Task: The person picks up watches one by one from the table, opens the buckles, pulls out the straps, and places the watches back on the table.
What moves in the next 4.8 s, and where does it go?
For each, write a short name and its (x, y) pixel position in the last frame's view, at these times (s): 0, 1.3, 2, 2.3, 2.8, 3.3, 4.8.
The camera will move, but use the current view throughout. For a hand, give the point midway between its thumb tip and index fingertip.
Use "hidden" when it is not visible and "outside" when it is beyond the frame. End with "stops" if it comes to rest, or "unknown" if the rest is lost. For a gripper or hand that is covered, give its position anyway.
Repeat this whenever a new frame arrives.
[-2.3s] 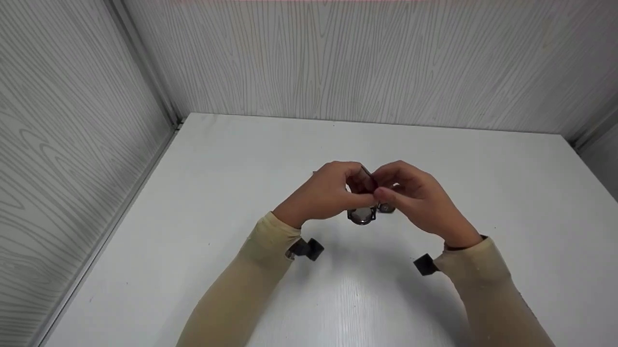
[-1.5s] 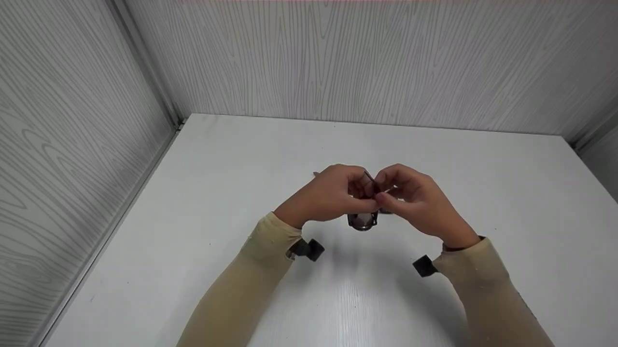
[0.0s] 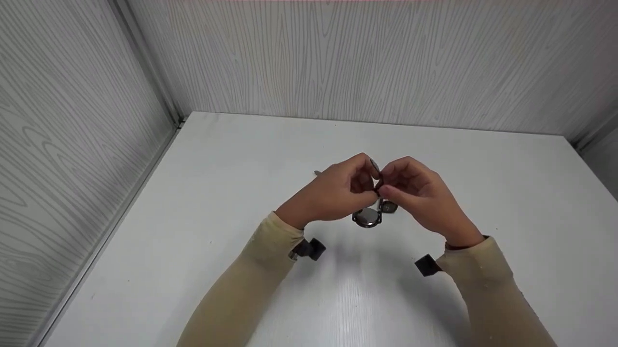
large black watch with wide strap: (367, 211) (368, 196) stops
left hand: (373, 184) (374, 169) (372, 176) (372, 170) (371, 174) (367, 169) (357, 165)

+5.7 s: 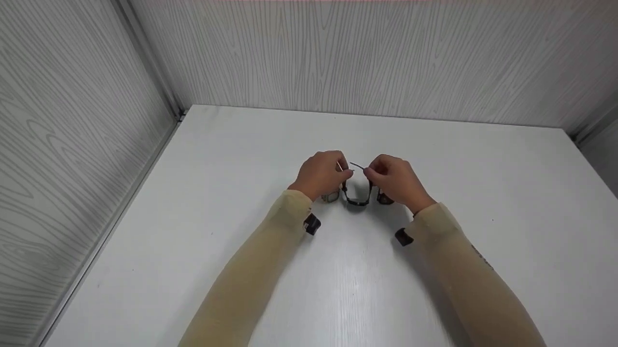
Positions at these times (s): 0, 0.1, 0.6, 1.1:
left hand: (345, 169) (344, 169) (342, 162) (319, 142)
right hand: (363, 169) (362, 167) (372, 163) (412, 164)

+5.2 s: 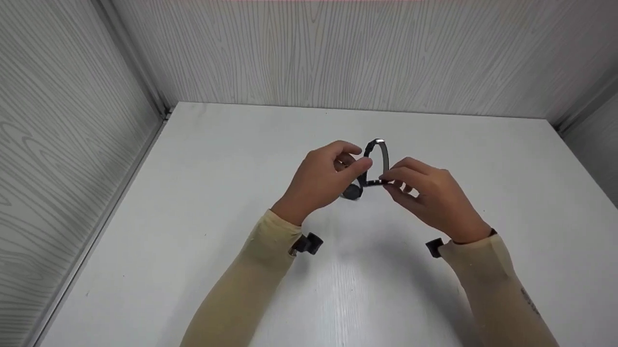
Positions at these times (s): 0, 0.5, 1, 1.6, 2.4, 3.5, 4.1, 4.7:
small dark watch with thin strap: (375, 164) (364, 182) (365, 195) (360, 192) (360, 190) stops
left hand: (362, 153) (364, 166) (370, 183) (364, 182) (361, 180) (357, 177) (362, 179) (363, 180)
right hand: (381, 181) (381, 164) (372, 178) (366, 180) (365, 180) (368, 172) (364, 176) (365, 177)

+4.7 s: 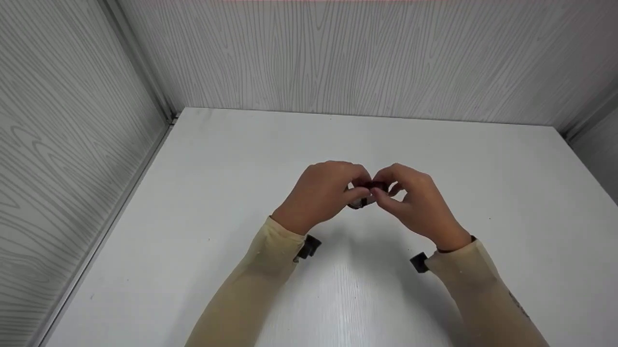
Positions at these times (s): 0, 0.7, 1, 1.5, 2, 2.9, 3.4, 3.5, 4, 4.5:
small dark watch with thin strap: (366, 195) (368, 191) (368, 192) (369, 190) (366, 198) (364, 211) (368, 214) (366, 216) (364, 202) (358, 205)

